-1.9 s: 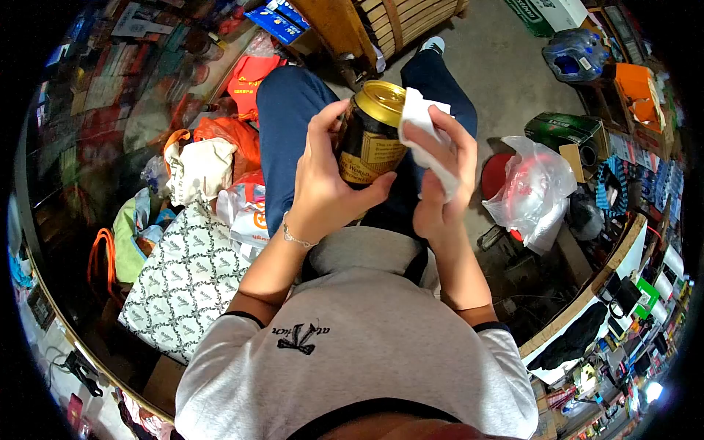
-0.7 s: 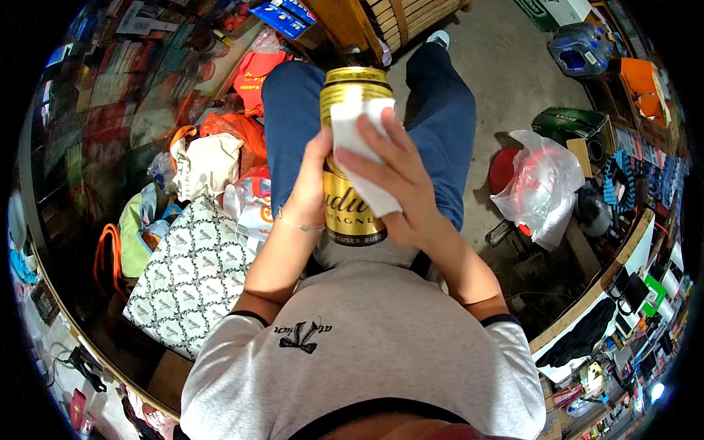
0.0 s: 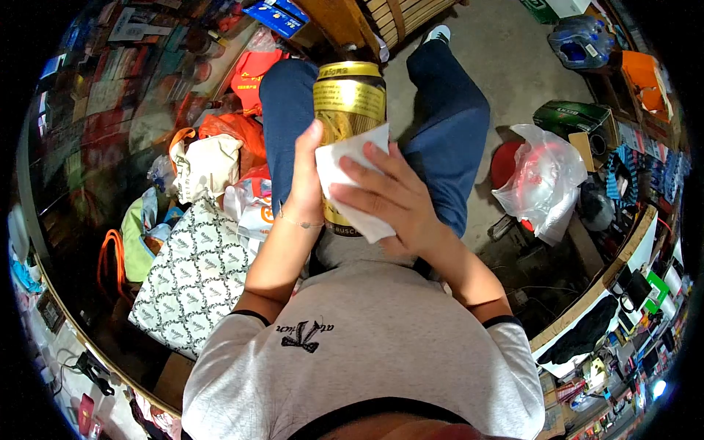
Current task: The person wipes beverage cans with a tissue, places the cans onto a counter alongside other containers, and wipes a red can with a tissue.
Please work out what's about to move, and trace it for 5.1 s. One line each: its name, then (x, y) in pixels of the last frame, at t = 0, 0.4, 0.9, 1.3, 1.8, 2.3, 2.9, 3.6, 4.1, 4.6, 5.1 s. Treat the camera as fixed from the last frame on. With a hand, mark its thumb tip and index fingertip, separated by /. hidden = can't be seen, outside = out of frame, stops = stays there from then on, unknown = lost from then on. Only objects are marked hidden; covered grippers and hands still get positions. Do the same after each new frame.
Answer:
gold and black beer can: (351, 130) (362, 164) (356, 168) (349, 161) (333, 145) (340, 150) (362, 172) (358, 182) (357, 184) (363, 185) (358, 139)
white tissue: (354, 181) (404, 117) (392, 117) (367, 138) (338, 221) (341, 227) (397, 164) (416, 156) (420, 150) (392, 143) (367, 186)
left hand: (302, 118)/(360, 113) (335, 133)/(377, 131) (325, 130)/(371, 128) (317, 125)/(356, 121) (305, 126)/(355, 115) (303, 146)/(359, 117) (376, 208)/(361, 131) (358, 203)/(361, 134) (323, 170)/(375, 147) (356, 169)/(367, 135) (320, 131)/(371, 135)
right hand: (363, 234)/(336, 191) (412, 138)/(387, 93) (403, 132)/(382, 94) (386, 161)/(359, 130) (355, 266)/(326, 230) (356, 255)/(331, 232) (393, 196)/(381, 161) (420, 174)/(394, 130) (427, 163)/(406, 114) (397, 166)/(378, 129) (371, 220)/(344, 189)

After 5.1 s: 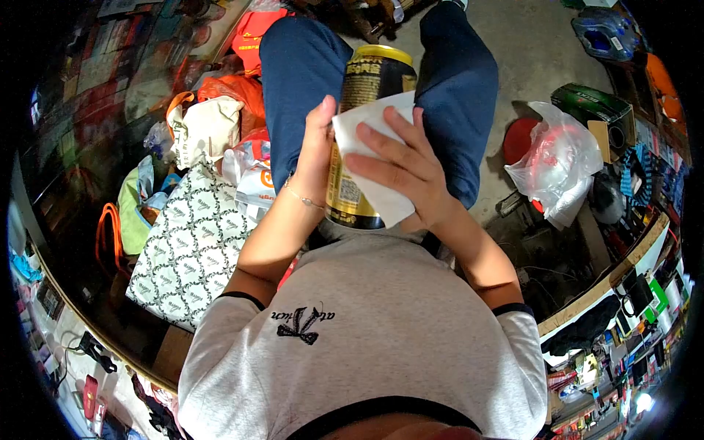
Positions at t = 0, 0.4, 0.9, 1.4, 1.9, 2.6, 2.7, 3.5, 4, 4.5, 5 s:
gold and black beer can: (368, 99) (352, 103) (363, 100) (355, 153) (358, 143) (363, 149) (362, 149) (335, 104) (348, 99) (349, 148) (361, 135)
white tissue: (377, 154) (351, 191) (347, 189) (371, 111) (437, 112) (432, 104) (413, 101) (347, 189) (360, 152) (414, 103) (387, 95)
left hand: (324, 88)/(384, 96) (315, 80)/(378, 81) (300, 92)/(383, 84) (326, 130)/(367, 106) (337, 166)/(375, 105) (338, 171)/(378, 107) (343, 172)/(381, 110) (302, 110)/(360, 82) (308, 123)/(353, 100) (296, 122)/(374, 108) (327, 107)/(368, 96)
right hand: (381, 194)/(351, 156) (356, 239)/(325, 202) (361, 224)/(327, 197) (385, 155)/(354, 117) (444, 118)/(421, 91) (432, 123)/(413, 90) (425, 130)/(407, 92) (359, 241)/(327, 201) (369, 187)/(348, 152) (426, 113)/(396, 82) (400, 119)/(374, 84)

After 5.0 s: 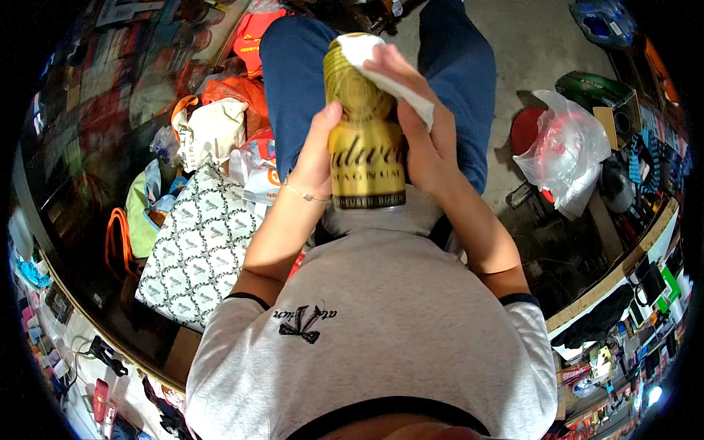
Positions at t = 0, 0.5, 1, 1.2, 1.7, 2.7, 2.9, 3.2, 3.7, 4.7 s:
gold and black beer can: (364, 123) (354, 110) (330, 126) (335, 135) (359, 112) (350, 147) (344, 166) (335, 170) (327, 170) (357, 178)
white tissue: (387, 79) (411, 103) (352, 124) (353, 134) (381, 102) (434, 145) (439, 148) (425, 138) (424, 134) (432, 105)
left hand: (328, 96)/(369, 85) (311, 77)/(360, 72) (298, 110)/(340, 92) (300, 125)/(349, 121) (367, 140)/(337, 82) (360, 193)/(354, 107) (331, 222)/(364, 129) (290, 213)/(373, 141) (276, 162)/(371, 201) (288, 167)/(403, 201)
right hand: (402, 103)/(373, 69) (408, 102)/(375, 86) (333, 157)/(334, 85) (337, 161)/(333, 90) (348, 138)/(375, 60) (434, 148)/(397, 122) (439, 153)/(396, 124) (430, 140)/(385, 109) (444, 129)/(383, 108) (456, 95)/(428, 91)

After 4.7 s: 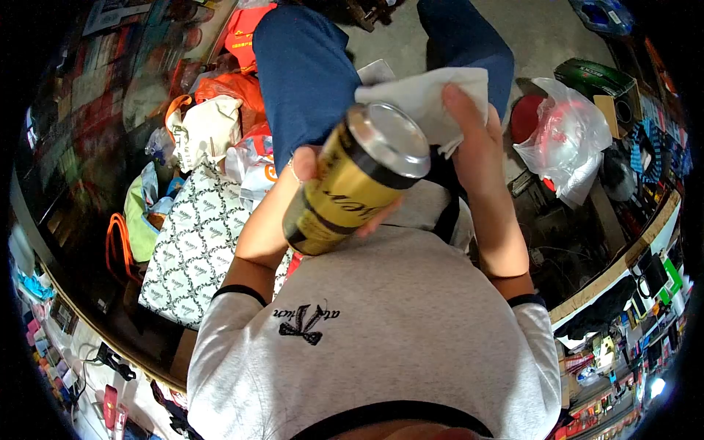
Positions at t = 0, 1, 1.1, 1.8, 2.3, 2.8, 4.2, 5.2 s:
gold and black beer can: (354, 179) (307, 175) (310, 172) (360, 193) (385, 138) hidden hidden hidden
white tissue: (431, 99) (432, 121) (457, 90) (427, 131) (462, 88) hidden hidden hidden
left hand: (282, 171)/(403, 201) (244, 172)/(346, 193) (252, 163)/(343, 208) (375, 172)/(381, 173) (404, 146)/(413, 140) unknown
right hand: (457, 87)/(426, 84) (433, 122)/(409, 138) (473, 82)/(435, 76) (425, 133)/(427, 138) (462, 54)/(441, 67) unknown

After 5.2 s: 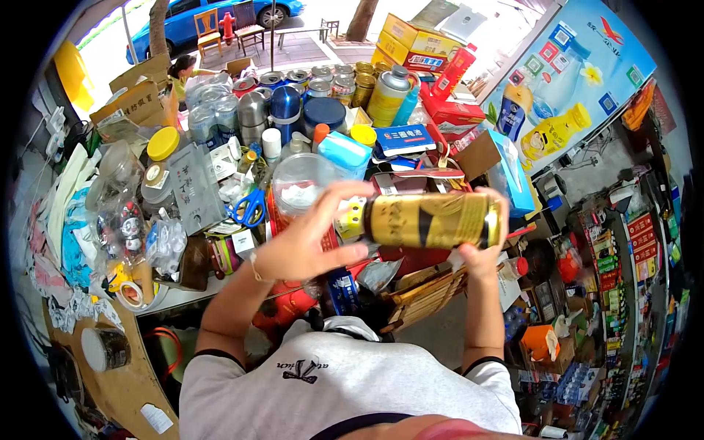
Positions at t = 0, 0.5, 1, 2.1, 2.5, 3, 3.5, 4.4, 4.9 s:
gold and black beer can: (430, 220) (479, 86) (422, 42) (395, 58) (392, 65) (388, 68) (389, 76) stops
left hand: (363, 253)/(371, 192) (369, 46)/(364, 34) (370, 73)/(364, 63) stops
right hand: (459, 245)/(480, 190) (508, 92)/(519, 88) (428, 36)/(450, 34) (396, 56)/(405, 46) (392, 73)/(395, 59) (390, 78)/(388, 63) (398, 86)/(390, 72) (397, 84)/(393, 77) (395, 69)/(399, 72)

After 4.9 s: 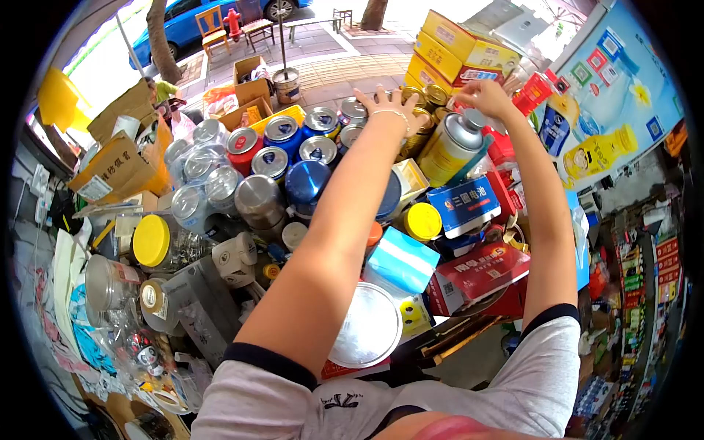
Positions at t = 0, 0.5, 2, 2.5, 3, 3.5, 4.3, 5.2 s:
white tissue: hidden (586, 364) outside (517, 427) (515, 427) (520, 423) (514, 425) (508, 434)
right hand: (458, 103)/(461, 105) (570, 363)/(568, 382) outside (530, 417)/(535, 397) (524, 427)/(522, 416) (526, 420)/(526, 417) (532, 418)/(528, 416) (520, 422)/(529, 413)

